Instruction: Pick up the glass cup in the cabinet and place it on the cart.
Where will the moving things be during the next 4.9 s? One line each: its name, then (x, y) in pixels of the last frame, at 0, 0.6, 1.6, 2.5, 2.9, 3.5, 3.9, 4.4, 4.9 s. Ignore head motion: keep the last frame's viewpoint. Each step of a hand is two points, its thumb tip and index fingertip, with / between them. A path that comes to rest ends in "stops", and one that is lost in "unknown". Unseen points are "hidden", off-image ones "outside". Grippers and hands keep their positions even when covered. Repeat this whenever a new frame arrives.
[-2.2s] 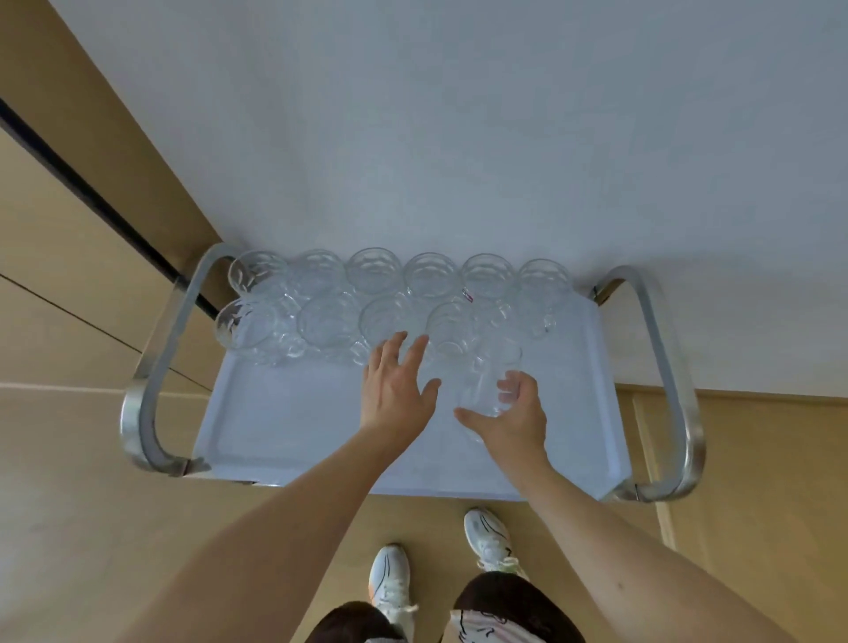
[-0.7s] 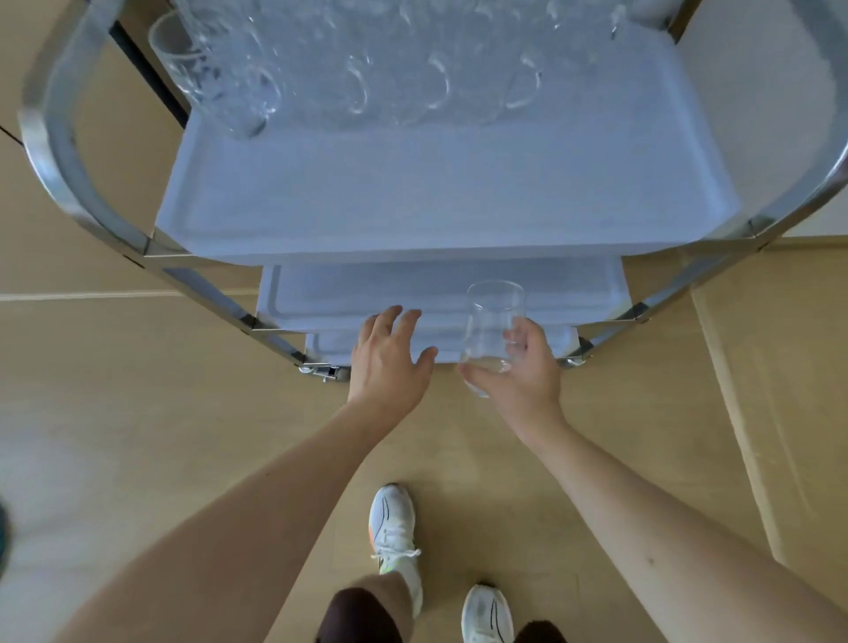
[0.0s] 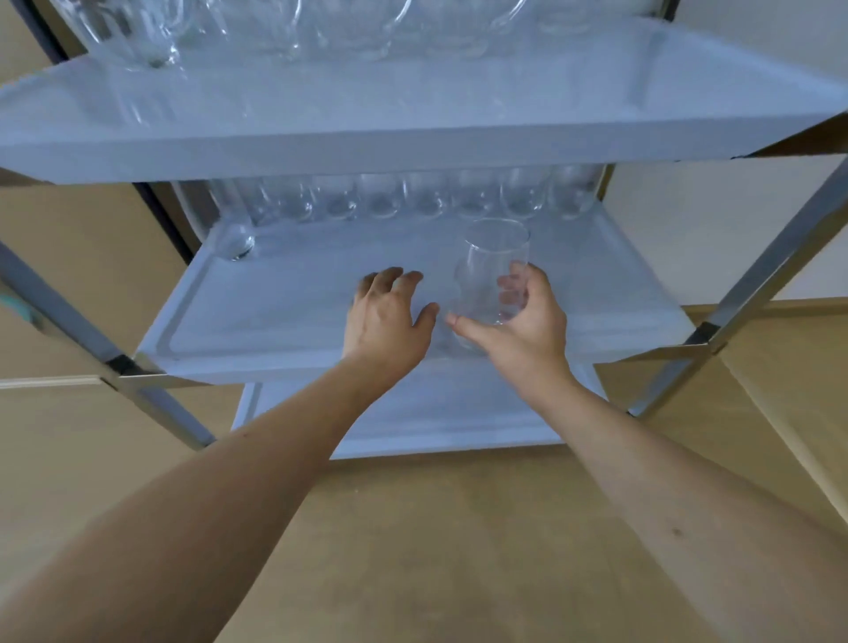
tall clear glass tumbler: (489, 281) (416, 273) (275, 201) (272, 201) hidden hidden hidden hidden hidden
left hand: (429, 304)/(411, 275) (341, 312)/(323, 289) (254, 296)/(253, 295) (255, 297)/(252, 288) (248, 317)/(236, 298) outside/(14, 59) unknown
right hand: (446, 313)/(505, 265) (376, 310)/(431, 259) (248, 240)/(291, 199) (257, 247)/(312, 206) (278, 331)/(326, 281) (98, 268)/(369, 168) unknown

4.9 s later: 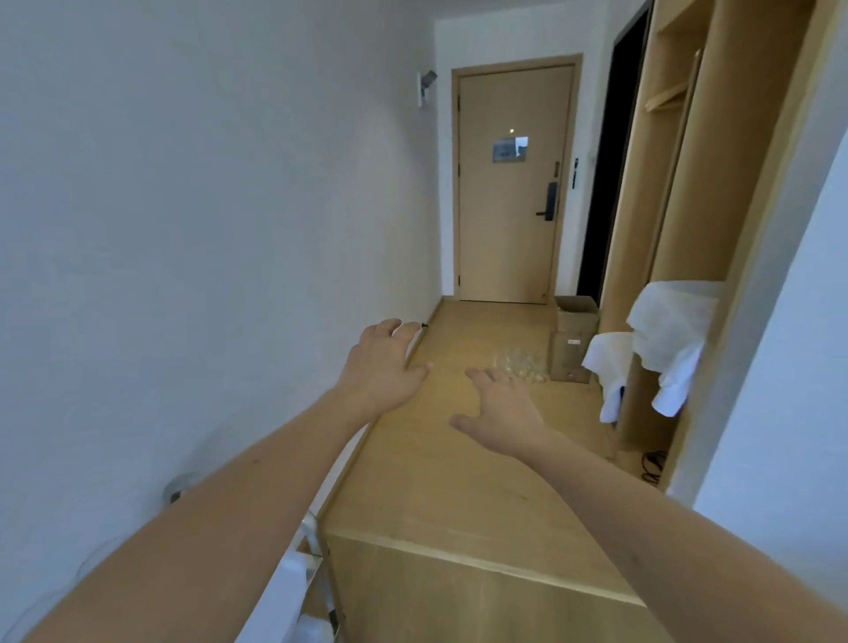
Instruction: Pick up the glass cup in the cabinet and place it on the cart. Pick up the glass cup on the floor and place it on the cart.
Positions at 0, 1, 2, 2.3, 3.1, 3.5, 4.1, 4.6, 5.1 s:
left hand: (428, 359)/(414, 319) (527, 314)/(517, 297) (490, 293)/(484, 286) (503, 285)/(497, 280) (510, 274)/(506, 273) (502, 277)/(499, 277) (513, 304)/(509, 308) (519, 345)/(515, 348) (526, 368)/(524, 369)
right hand: (449, 415)/(471, 368) (531, 336)/(544, 318) (498, 309)/(511, 304) (513, 299)/(524, 295) (517, 288)/(526, 289) (509, 286)/(518, 288) (523, 313)/(531, 318) (528, 355)/(534, 360) (527, 370)/(527, 375)

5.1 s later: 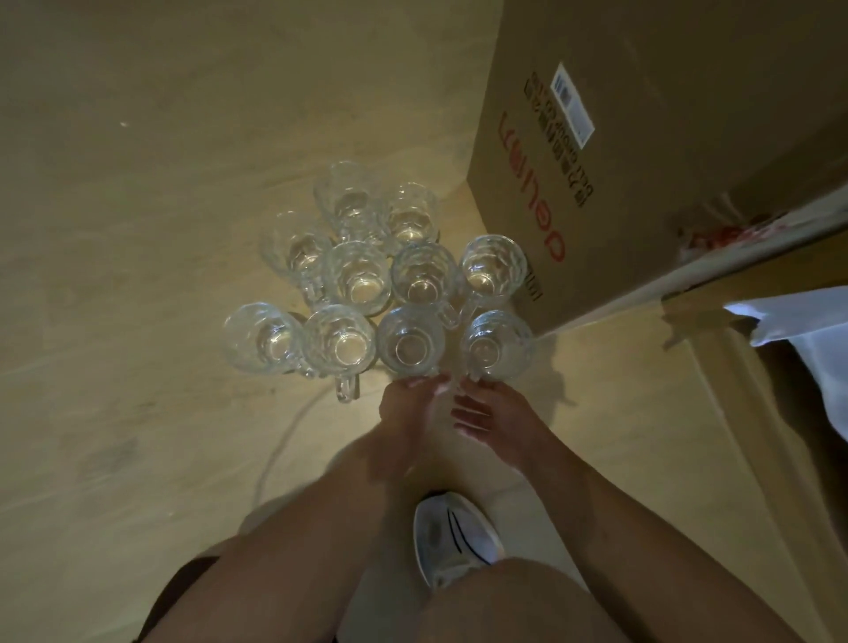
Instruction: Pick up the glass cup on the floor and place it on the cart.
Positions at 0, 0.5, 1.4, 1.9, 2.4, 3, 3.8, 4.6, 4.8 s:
left hand: (450, 372)/(443, 382) (438, 384)/(439, 385) unknown
right hand: (457, 381)/(461, 386) (473, 387)/(463, 389) unknown

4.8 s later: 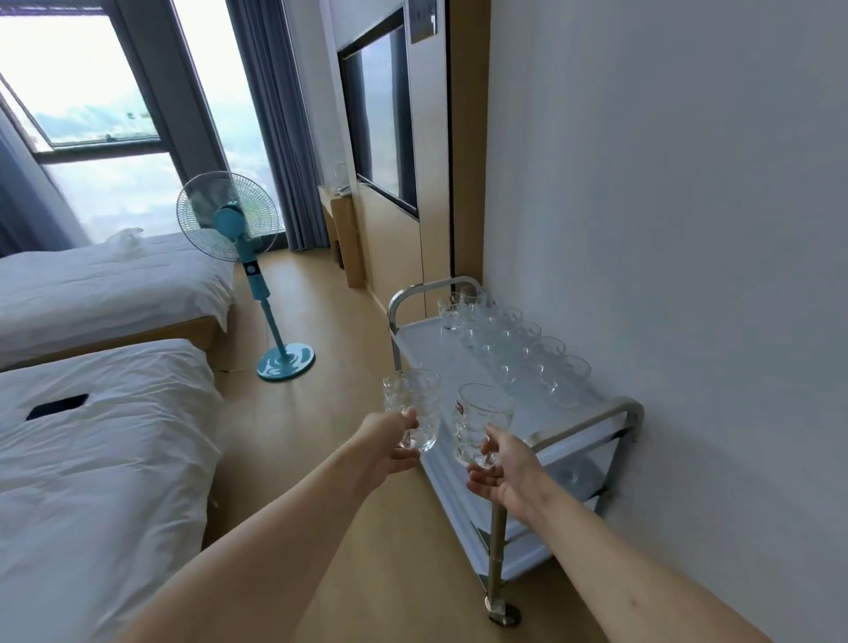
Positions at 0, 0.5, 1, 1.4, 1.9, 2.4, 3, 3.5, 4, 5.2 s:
dimpled glass mug: (412, 408) (437, 373) (477, 374) (503, 380) (523, 384) (531, 387) (530, 381) (530, 381) hidden hidden
dimpled glass mug with red sticker: (482, 424) (482, 394) (517, 394) (532, 399) (544, 407) (559, 408) (557, 401) (557, 401) hidden hidden
left hand: (412, 413)/(417, 429) (432, 374)/(432, 387) (473, 376)/(474, 386) (496, 384)/(498, 395) (511, 399)/(513, 404) (522, 405)/(524, 411) (514, 384)/(506, 386) (540, 346)/(547, 349) (612, 368)/(637, 367) unknown
right hand: (485, 428)/(477, 452) (478, 396)/(465, 411) (509, 402)/(498, 410) (523, 411)/(511, 416) (525, 427)/(518, 422) (549, 427)/(543, 425) (537, 408)/(542, 412) (548, 376)/(586, 384) (598, 414)/(657, 432) unknown

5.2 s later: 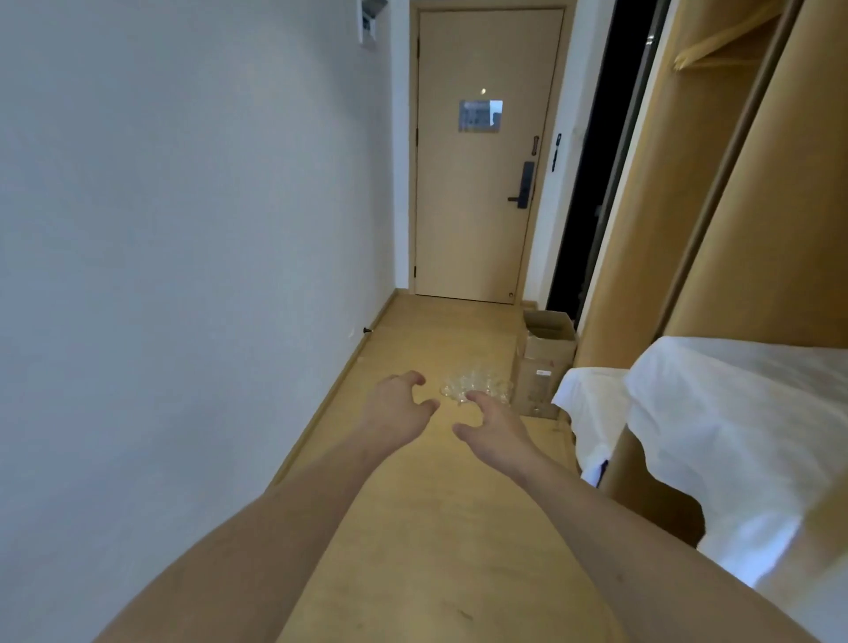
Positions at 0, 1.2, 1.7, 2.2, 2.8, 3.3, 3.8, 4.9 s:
left hand: (436, 397)/(422, 378) (425, 323)/(419, 318) (445, 311)/(437, 309) (438, 304)/(432, 304) (432, 297)/(428, 299) (445, 312)/(441, 315) (449, 364)/(445, 366) (450, 381)/(451, 382)
right hand: (452, 420)/(465, 390) (439, 342)/(454, 336) (452, 330)/(463, 330) (448, 319)/(458, 321) (443, 310)/(452, 314) (455, 328)/(460, 332) (460, 376)/(465, 380) (463, 388)/(461, 388)

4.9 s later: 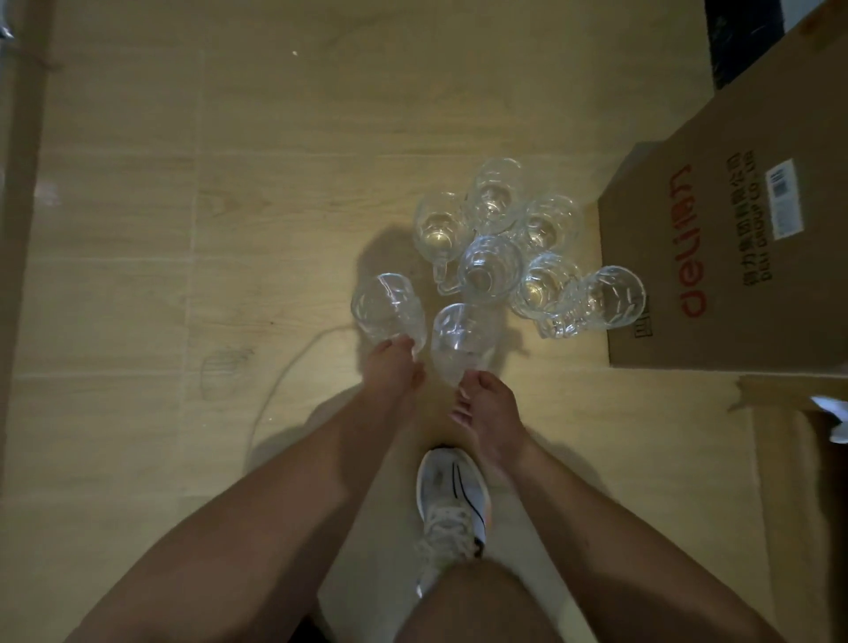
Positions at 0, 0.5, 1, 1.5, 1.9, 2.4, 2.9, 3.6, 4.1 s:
dimpled glass mug: (390, 312) (131, 99) hidden hidden hidden hidden hidden hidden hidden
dimpled glass mug: (465, 341) (586, 203) hidden hidden hidden hidden hidden hidden hidden

